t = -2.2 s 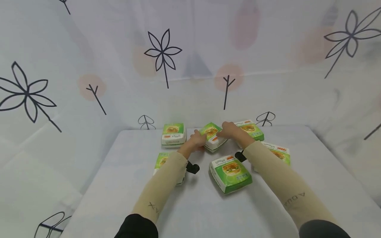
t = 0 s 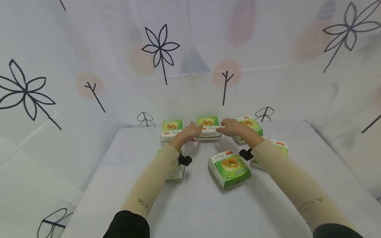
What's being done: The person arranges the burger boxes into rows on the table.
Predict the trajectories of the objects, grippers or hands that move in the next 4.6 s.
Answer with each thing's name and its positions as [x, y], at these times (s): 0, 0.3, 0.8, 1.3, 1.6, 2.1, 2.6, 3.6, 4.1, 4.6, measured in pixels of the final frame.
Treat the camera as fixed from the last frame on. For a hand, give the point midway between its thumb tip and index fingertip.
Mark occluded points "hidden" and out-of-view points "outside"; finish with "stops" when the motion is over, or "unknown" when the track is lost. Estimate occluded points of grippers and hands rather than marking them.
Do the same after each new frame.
left hand: [202, 124] [207, 129] [218, 152] [223, 159] [222, 157] [221, 158] [222, 159] [220, 156] [219, 155] [216, 155]
right hand: [225, 127] [232, 135] [236, 152] [236, 153] [236, 157] [235, 153] [237, 158] [239, 157] [239, 160] [234, 151]

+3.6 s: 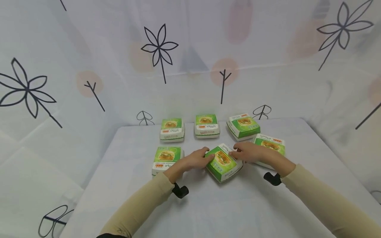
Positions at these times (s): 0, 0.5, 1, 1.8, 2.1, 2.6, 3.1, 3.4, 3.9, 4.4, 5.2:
green and white burger box: [223, 163] [222, 161] [222, 162] [220, 161] [219, 161] [219, 160] [219, 160] [218, 160] [218, 159] [211, 158] [210, 159]
left hand: [218, 153] [218, 152] [214, 152] [214, 155] [214, 152] [212, 152] [209, 153] [210, 155] [211, 153] [206, 152] [206, 139]
right hand: [236, 154] [237, 157] [232, 148] [230, 148] [233, 155] [230, 153] [233, 154] [234, 157] [232, 157] [225, 156] [235, 143]

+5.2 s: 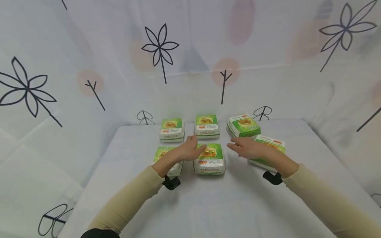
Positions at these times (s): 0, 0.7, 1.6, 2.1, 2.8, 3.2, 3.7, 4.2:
green and white burger box: [268, 151] [268, 151] [266, 155] [268, 159] [271, 160] stops
left hand: [206, 140] [234, 127] [238, 129] stops
right hand: [234, 144] [254, 117] [252, 118] [261, 124] [264, 125] [259, 121] [263, 126] [263, 132]

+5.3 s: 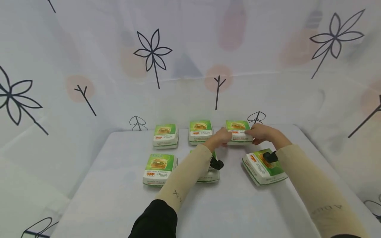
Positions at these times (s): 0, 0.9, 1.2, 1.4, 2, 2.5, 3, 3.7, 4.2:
left hand: [233, 132] [233, 128] [239, 133] [243, 137] [258, 154] [258, 161] [257, 157] [257, 160] [257, 163]
right hand: [253, 134] [257, 130] [268, 133] [274, 138] [283, 160] [277, 157] [284, 159] [286, 160] [282, 161]

